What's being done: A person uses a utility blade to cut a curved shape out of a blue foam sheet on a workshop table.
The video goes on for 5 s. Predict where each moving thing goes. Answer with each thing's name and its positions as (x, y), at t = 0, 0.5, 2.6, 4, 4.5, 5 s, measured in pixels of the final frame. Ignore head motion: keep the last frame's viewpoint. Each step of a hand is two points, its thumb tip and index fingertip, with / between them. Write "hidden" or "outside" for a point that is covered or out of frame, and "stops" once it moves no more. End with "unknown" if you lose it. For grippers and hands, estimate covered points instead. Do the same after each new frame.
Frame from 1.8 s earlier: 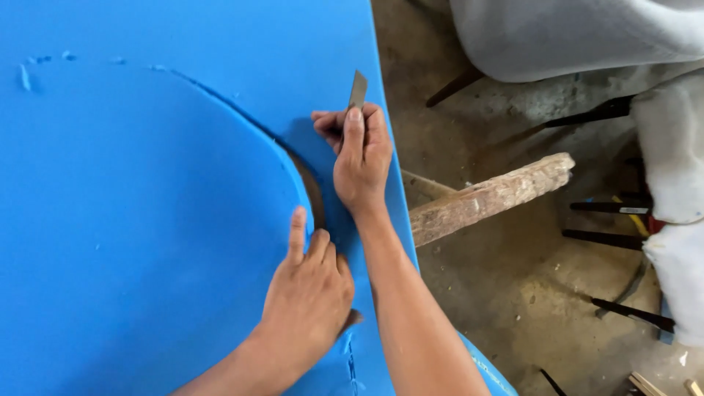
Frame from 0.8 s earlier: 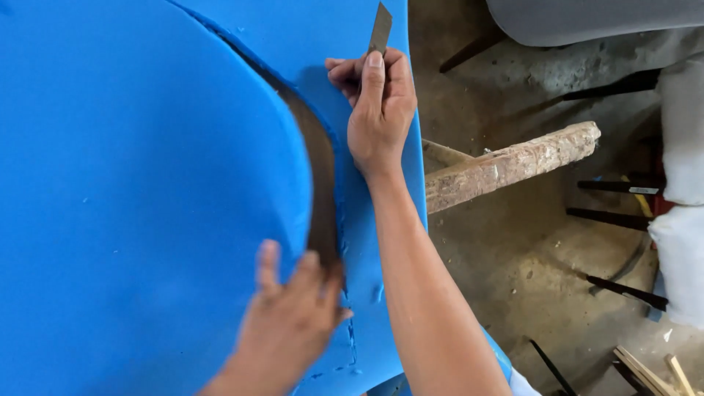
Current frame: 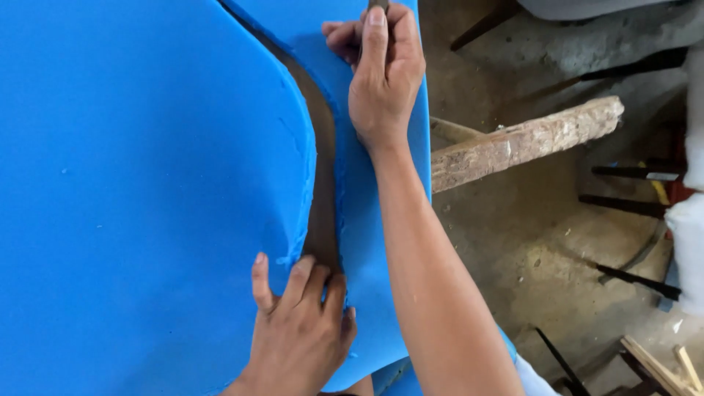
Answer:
utility blade: (378, 4) hidden outside hidden hidden outside
large blue foam sheet: (204, 176) (205, 176) (228, 18) (205, 45) stops
left hand: (349, 309)/(332, 287) (334, 334)/(326, 322) outside outside outside outside
right hand: (377, 19)/(358, 31) (380, 26)/(357, 29) outside unknown

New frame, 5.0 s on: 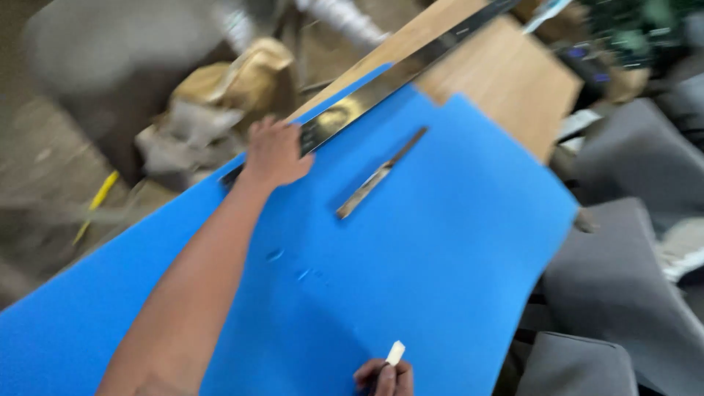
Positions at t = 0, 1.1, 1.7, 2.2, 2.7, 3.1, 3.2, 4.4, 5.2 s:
utility blade: (394, 355) (145, 237) (167, 228) (200, 231) (237, 235) (258, 238) (262, 239) (328, 289) (357, 342)
long rectangular metal tube: (380, 88) (258, 133) stops
left hand: (314, 155)/(297, 126) (149, 260)/(115, 228) (143, 257)/(132, 230) (143, 255)/(130, 226) (152, 238)/(123, 220) (171, 240)/(126, 218) (170, 240)/(125, 218) (192, 244)/(123, 213) (190, 249)/(125, 216)
right hand: (392, 364)/(376, 368) (151, 238)/(157, 227) (180, 224)/(178, 223) (214, 231)/(211, 228) (251, 235)/(246, 234) (271, 242)/(269, 238) (274, 243)/(273, 239) (338, 297)/(347, 311) (367, 354)/(376, 377)

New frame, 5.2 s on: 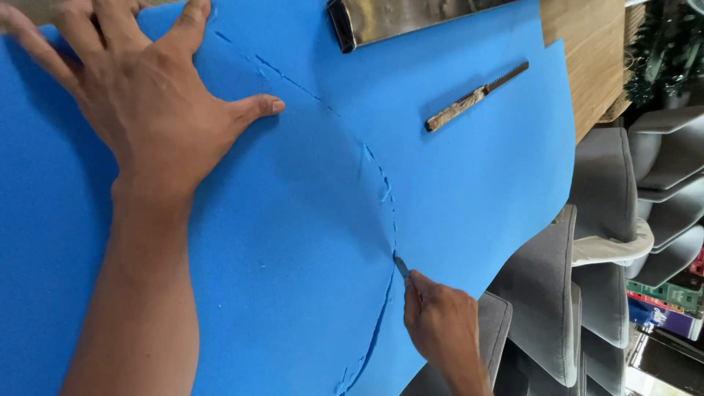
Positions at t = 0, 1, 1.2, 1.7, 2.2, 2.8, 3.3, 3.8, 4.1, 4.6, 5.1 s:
utility blade: (403, 268) (302, 70) (288, 67) (292, 76) (291, 77) (308, 87) (289, 72) (328, 98) (281, 71) (321, 95) (311, 91)
left hand: (288, 95)/outside (258, 84)/outside (262, 88)/outside (257, 90)/(268, 41) (253, 82)/(258, 34) (250, 59)/(268, 34) (247, 71)/(269, 35) (241, 70)/(262, 33) (244, 68)/(265, 35) (241, 63)/(260, 30) (247, 77)/(263, 34)
right hand: (412, 283)/(417, 307) (315, 79)/(311, 71) (307, 80)/(298, 69) (307, 90)/(303, 76) (305, 88)/(330, 95) (328, 92)/(333, 99) (309, 76)/(316, 86) (347, 101)/(352, 112) (300, 73)/(308, 84) (337, 100)/(341, 111) (327, 93)/(341, 105)

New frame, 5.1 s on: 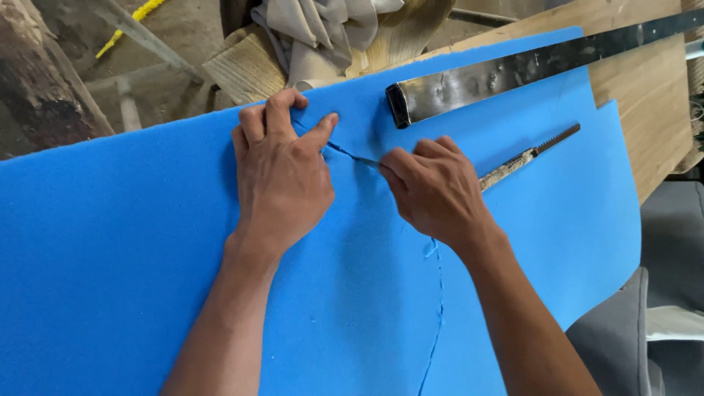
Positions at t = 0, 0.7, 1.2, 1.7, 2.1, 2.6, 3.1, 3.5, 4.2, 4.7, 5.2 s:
utility blade: (368, 163) (403, 185) (426, 211) (448, 259) (449, 298) (482, 277) (369, 164) (423, 210) (448, 267) (450, 302) (444, 224)
left hand: (315, 153)/(332, 118) (342, 148)/(333, 114) (372, 177)/(377, 153) (376, 183)/(374, 150) (378, 179)/(376, 143) (349, 156)/(362, 117) (340, 166)/(348, 97) (337, 170)/(349, 101) (337, 170)/(350, 105) (341, 178)/(354, 107) (376, 173)/(367, 180)
right hand: (383, 165)/(395, 176) (415, 191)/(415, 198) (429, 219)/(437, 232) (452, 266)/(456, 280) (454, 313)/(455, 320) (491, 289)/(486, 288) (385, 170)/(384, 172) (435, 215)/(429, 213) (456, 280)/(453, 270) (452, 317)/(451, 305) (452, 240)/(448, 230)

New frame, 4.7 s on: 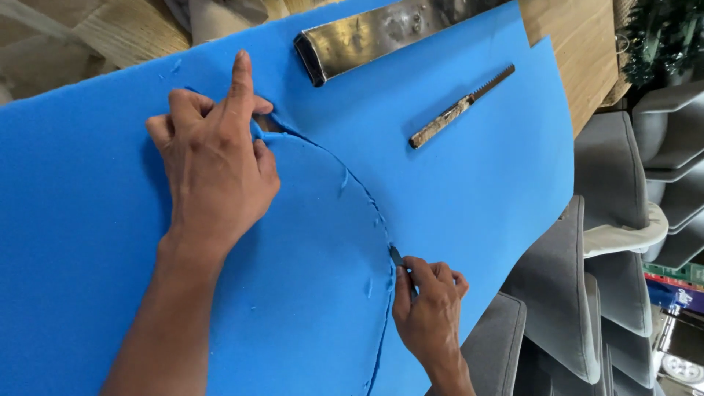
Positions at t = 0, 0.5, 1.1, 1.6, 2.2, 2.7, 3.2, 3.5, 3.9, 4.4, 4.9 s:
utility blade: (397, 259) (375, 181) (373, 197) (385, 209) (394, 208) (392, 238) (396, 274) (421, 284) (377, 198) (401, 225) (409, 293)
large blue foam sheet: (297, 209) (297, 209) (307, 209) (319, 218) (316, 204) (316, 200) (308, 210) (296, 201) (294, 202) (298, 200) (301, 204)
left hand: (253, 144)/(243, 56) (289, 134)/(282, 143) (274, 141)/(296, 109) (362, 196)/(337, 177) (345, 194)/(358, 200) (343, 192)/(366, 176) (346, 193)/(368, 176) (338, 192)/(376, 166) (336, 191)/(376, 158) (332, 191)/(376, 155) (336, 191)/(374, 153)
right hand: (399, 273)/(399, 261) (385, 196)/(379, 187) (381, 202)/(378, 202) (394, 222)/(392, 219) (402, 221)/(398, 219) (402, 248)/(398, 246) (398, 286)/(397, 279) (420, 297)/(420, 291) (389, 204)/(383, 205) (410, 235)/(407, 235) (413, 307)/(411, 301)

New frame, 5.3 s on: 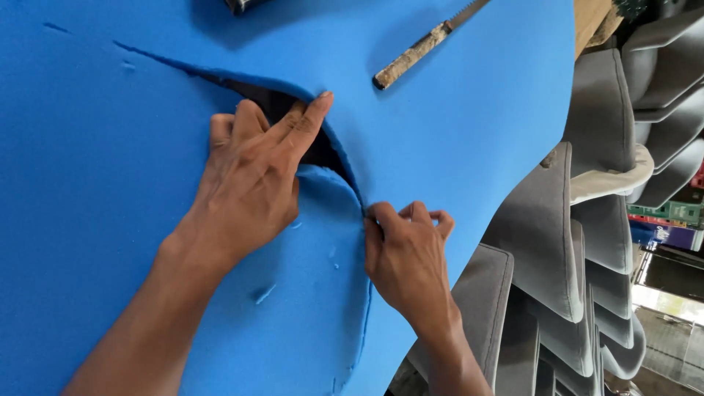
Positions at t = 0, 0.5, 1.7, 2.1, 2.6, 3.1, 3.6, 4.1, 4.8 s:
utility blade: (367, 216) (371, 254) (365, 324) (368, 323) outside outside outside outside outside
large blue foam sheet: (269, 171) (268, 178) (271, 174) (274, 187) (191, 278) (191, 278) (160, 316) (253, 267) (258, 276)
left hand: (277, 148)/(324, 94) (299, 152)/(321, 117) (338, 227)/(381, 214) (340, 224)/(380, 209) (376, 221)/(368, 204) outside outside outside outside
right hand: (369, 224)/(368, 226) (372, 269)/(373, 264) (360, 330)/(362, 324) (364, 327)/(370, 330) outside outside outside outside outside

